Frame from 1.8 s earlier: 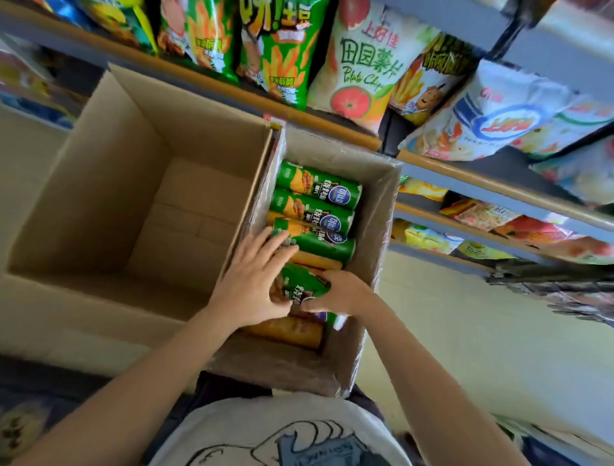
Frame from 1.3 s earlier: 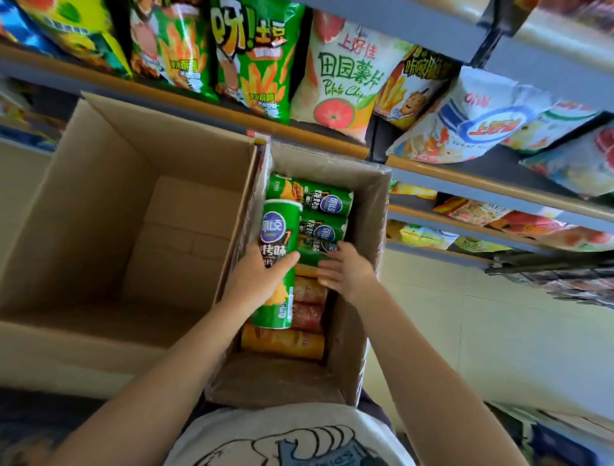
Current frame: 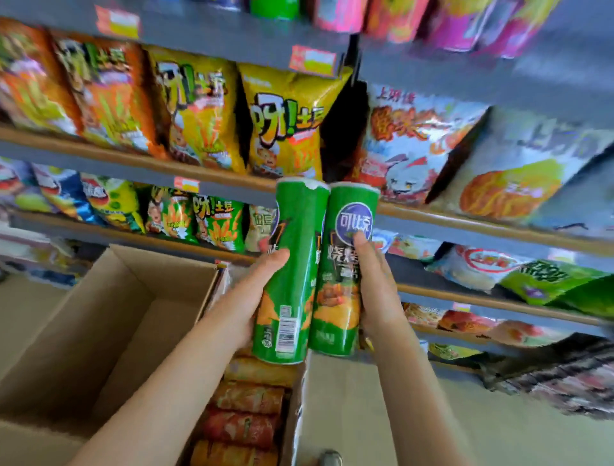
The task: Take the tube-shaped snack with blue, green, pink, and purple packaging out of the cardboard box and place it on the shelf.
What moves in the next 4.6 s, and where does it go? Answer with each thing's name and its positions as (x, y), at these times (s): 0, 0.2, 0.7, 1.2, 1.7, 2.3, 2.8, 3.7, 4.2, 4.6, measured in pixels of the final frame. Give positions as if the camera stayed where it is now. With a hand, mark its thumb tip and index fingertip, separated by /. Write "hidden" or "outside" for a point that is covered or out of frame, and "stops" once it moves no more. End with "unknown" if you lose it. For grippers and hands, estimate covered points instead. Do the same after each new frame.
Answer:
green chip tube: (291, 269) (402, 210) outside outside outside outside outside stops
green chip tube: (343, 269) (458, 213) outside outside outside outside outside stops
green chip tube: (267, 331) (267, 331) hidden hidden hidden hidden hidden (253, 327) (251, 329) (239, 354)
left hand: (284, 238)/(296, 266) (425, 210)/(403, 192) outside outside (585, 58)/(599, 15) (587, 61)/(570, 23) (578, 104)/(580, 101) (201, 339)/(187, 325) (242, 358)/(237, 322) (258, 353)/(249, 339)
right hand: (348, 232)/(346, 233) (463, 192)/(464, 169) outside outside (599, 26)/outside (604, 40)/outside outside (263, 342)/(282, 318) (263, 346)/(274, 315) (260, 306)/(268, 318)

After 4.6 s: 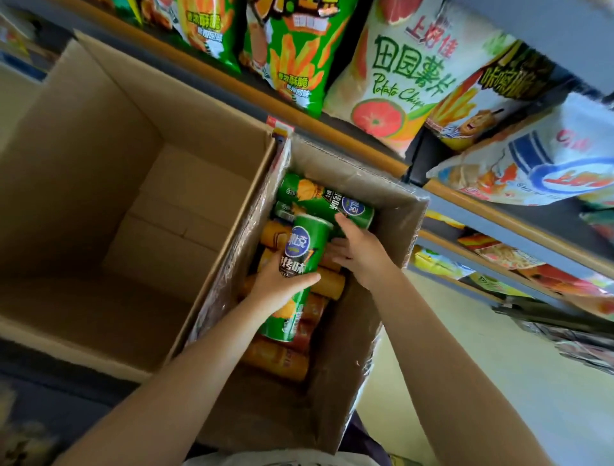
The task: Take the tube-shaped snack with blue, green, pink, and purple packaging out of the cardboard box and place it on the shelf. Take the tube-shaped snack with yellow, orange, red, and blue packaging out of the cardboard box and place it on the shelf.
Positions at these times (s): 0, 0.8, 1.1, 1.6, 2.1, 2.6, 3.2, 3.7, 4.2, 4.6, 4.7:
green chip tube: (296, 277) (278, 267) (357, 302) hidden hidden hidden hidden hidden hidden hidden hidden
green chip tube: (326, 200) (349, 218) (446, 277) hidden hidden hidden hidden hidden hidden hidden hidden
yellow-orange Oishi chip tube: (278, 236) (278, 236) (278, 236) (278, 236) (278, 236) (278, 236) (278, 236) (278, 236) (278, 236) (293, 243) (294, 242)
left hand: (321, 279)/(307, 253) (302, 254)/(291, 238) (385, 264)/(366, 237) unknown
right hand: (332, 213)/(333, 226) (339, 212)/(351, 209) (499, 201)/(457, 184) unknown

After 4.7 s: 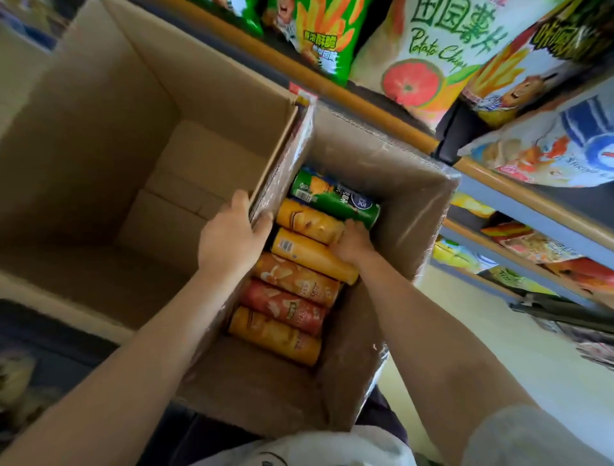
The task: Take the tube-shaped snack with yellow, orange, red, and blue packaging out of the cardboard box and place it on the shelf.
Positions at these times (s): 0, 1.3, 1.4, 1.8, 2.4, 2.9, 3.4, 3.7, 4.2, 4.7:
yellow-orange Oishi chip tube: (311, 222) (284, 275) (278, 281) (284, 279) (394, 294) hidden hidden hidden hidden hidden
yellow chip tube: (313, 256) (326, 262) (318, 257) (322, 262) (481, 299) hidden hidden hidden hidden hidden
left hand: (265, 208)/(241, 192) (306, 264)/(284, 262) (298, 268)/(275, 266) (305, 275)/(286, 261) (429, 283)/(394, 253) unknown
right hand: (329, 246)/(345, 227) (320, 240)/(334, 234) (320, 265)/(334, 247) (326, 287)/(343, 249) (497, 269)/(530, 208) unknown

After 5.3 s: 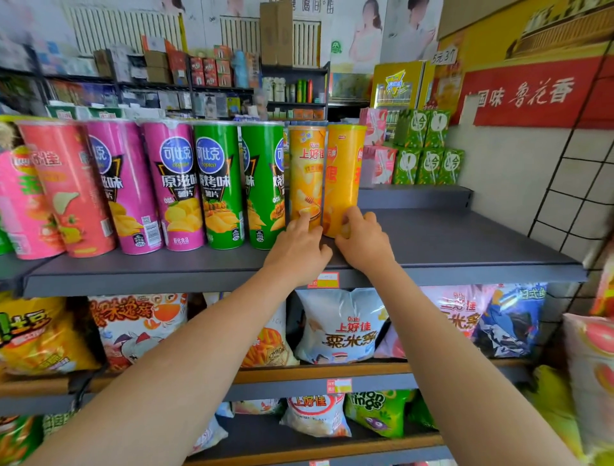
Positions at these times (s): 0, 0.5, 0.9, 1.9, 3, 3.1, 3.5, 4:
yellow chip tube: (342, 180) (343, 182) (307, 185) hidden hidden hidden hidden hidden
left hand: (325, 243)/(317, 233) (303, 236)/(291, 202) (275, 254)/(262, 211) outside outside outside outside outside
right hand: (337, 233)/(348, 222) (326, 215)/(350, 205) (292, 222)/(313, 219) outside outside outside outside (117, 438)/(112, 419)

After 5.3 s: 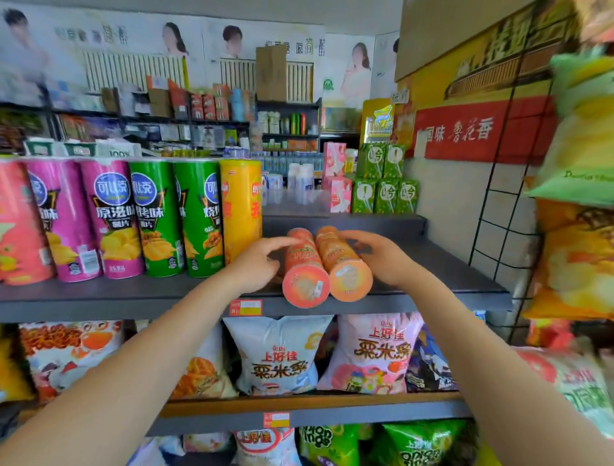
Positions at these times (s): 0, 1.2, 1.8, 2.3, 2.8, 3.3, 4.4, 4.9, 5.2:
red chip tube: (303, 266) (295, 216) hidden hidden hidden hidden hidden hidden hidden
orange egg-yolk chip tube: (341, 262) (336, 219) (287, 220) (280, 209) stops
yellow-orange Oishi chip tube: outside outside outside outside outside outside outside outside (182, 381)
green chip tube: outside outside outside outside outside outside outside (152, 421) (250, 339)
left hand: (276, 265)/(303, 247) (307, 240)/(282, 219) (248, 264)/(245, 232) (214, 288)/(218, 272) outside outside outside unknown
right hand: (358, 258)/(338, 237) (323, 248)/(340, 230) (285, 255)/(303, 238) (249, 255)/(261, 264) outside outside outside unknown

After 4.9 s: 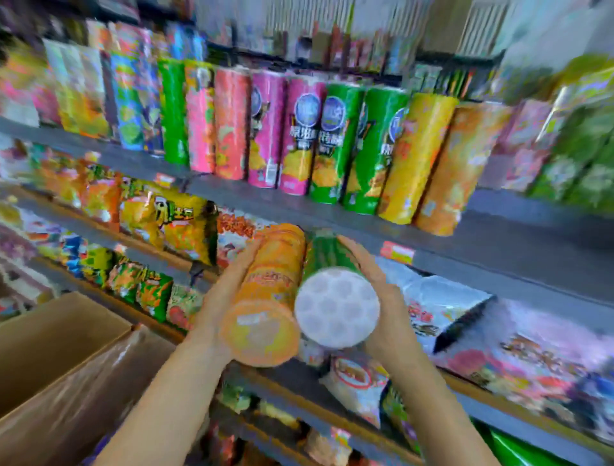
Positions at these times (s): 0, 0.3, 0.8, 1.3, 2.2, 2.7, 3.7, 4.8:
yellow-orange Oishi chip tube: (228, 324) (335, 295) outside (565, 186) (525, 180) (487, 175) hidden hidden
green chip tube: (277, 314) (386, 285) outside (609, 192) hidden hidden hidden hidden
red chip tube: hidden hidden hidden hidden hidden hidden outside (165, 324)
dark blue chip tube: hidden hidden hidden hidden hidden hidden outside (191, 303)

